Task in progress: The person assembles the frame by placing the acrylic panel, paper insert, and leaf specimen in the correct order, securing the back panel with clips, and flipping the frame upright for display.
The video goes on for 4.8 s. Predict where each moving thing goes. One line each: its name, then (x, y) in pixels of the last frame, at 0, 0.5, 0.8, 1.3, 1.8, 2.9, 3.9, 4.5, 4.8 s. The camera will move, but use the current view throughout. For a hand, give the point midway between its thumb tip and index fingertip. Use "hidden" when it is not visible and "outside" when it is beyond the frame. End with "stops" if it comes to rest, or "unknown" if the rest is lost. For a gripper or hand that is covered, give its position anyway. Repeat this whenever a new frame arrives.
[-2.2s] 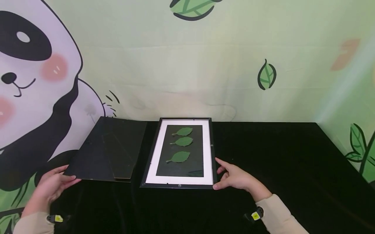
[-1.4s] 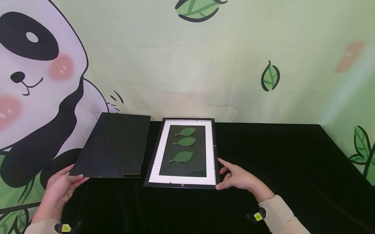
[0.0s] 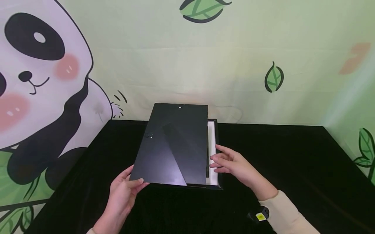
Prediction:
black back panel with stand: (175, 143) (186, 148) (189, 150) (190, 149) (188, 140) (188, 141) (188, 145) stops
left hand: (140, 166) (152, 170) (156, 171) (157, 168) (155, 150) (157, 154) (157, 159) stops

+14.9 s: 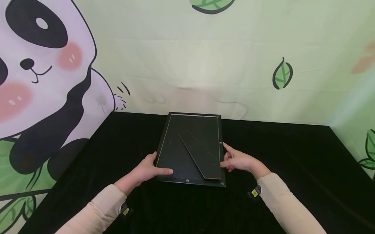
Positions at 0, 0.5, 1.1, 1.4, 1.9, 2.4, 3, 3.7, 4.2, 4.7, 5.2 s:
black back panel with stand: (191, 146) (191, 145) (191, 145) (191, 145) (191, 145) (191, 145) (201, 166) (206, 182) stops
black picture frame: (191, 146) (191, 146) (191, 146) (191, 146) (191, 146) (191, 146) (201, 167) (206, 183) stops
left hand: (165, 157) (165, 159) (166, 159) (166, 159) (166, 156) (169, 152) (176, 174) (174, 195) (170, 160) (173, 139) (174, 142)
right hand: (216, 150) (217, 150) (217, 150) (217, 150) (217, 150) (216, 152) (228, 170) (236, 186) (235, 160) (221, 130) (213, 133)

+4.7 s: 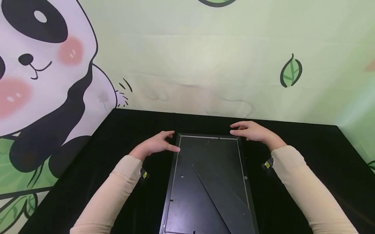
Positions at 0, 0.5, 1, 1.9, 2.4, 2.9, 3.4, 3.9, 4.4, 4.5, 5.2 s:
left hand: (176, 138) (176, 140) (177, 139) (178, 140) (178, 140) (178, 140) (177, 140) (176, 142) (173, 159) (172, 163) (175, 172)
right hand: (226, 129) (217, 132) (216, 135) (215, 136) (215, 137) (215, 138) (215, 137) (222, 133) (240, 158) (241, 163) (238, 173)

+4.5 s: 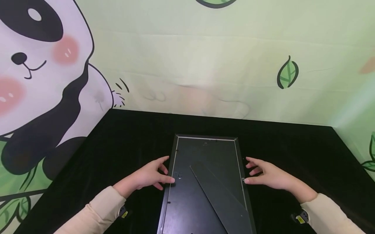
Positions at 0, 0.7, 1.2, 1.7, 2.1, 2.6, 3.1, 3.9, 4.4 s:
black back panel with stand: (206, 182) (207, 182) (207, 181) (207, 171) (210, 141) (207, 117) (207, 101) stops
black picture frame: (206, 182) (207, 182) (207, 181) (207, 172) (209, 143) (207, 117) (207, 100) stops
left hand: (171, 164) (173, 173) (173, 172) (170, 160) (172, 136) (171, 118) (170, 106) stops
right hand: (239, 163) (237, 173) (237, 173) (238, 161) (240, 137) (238, 115) (237, 102) (235, 98) (234, 100)

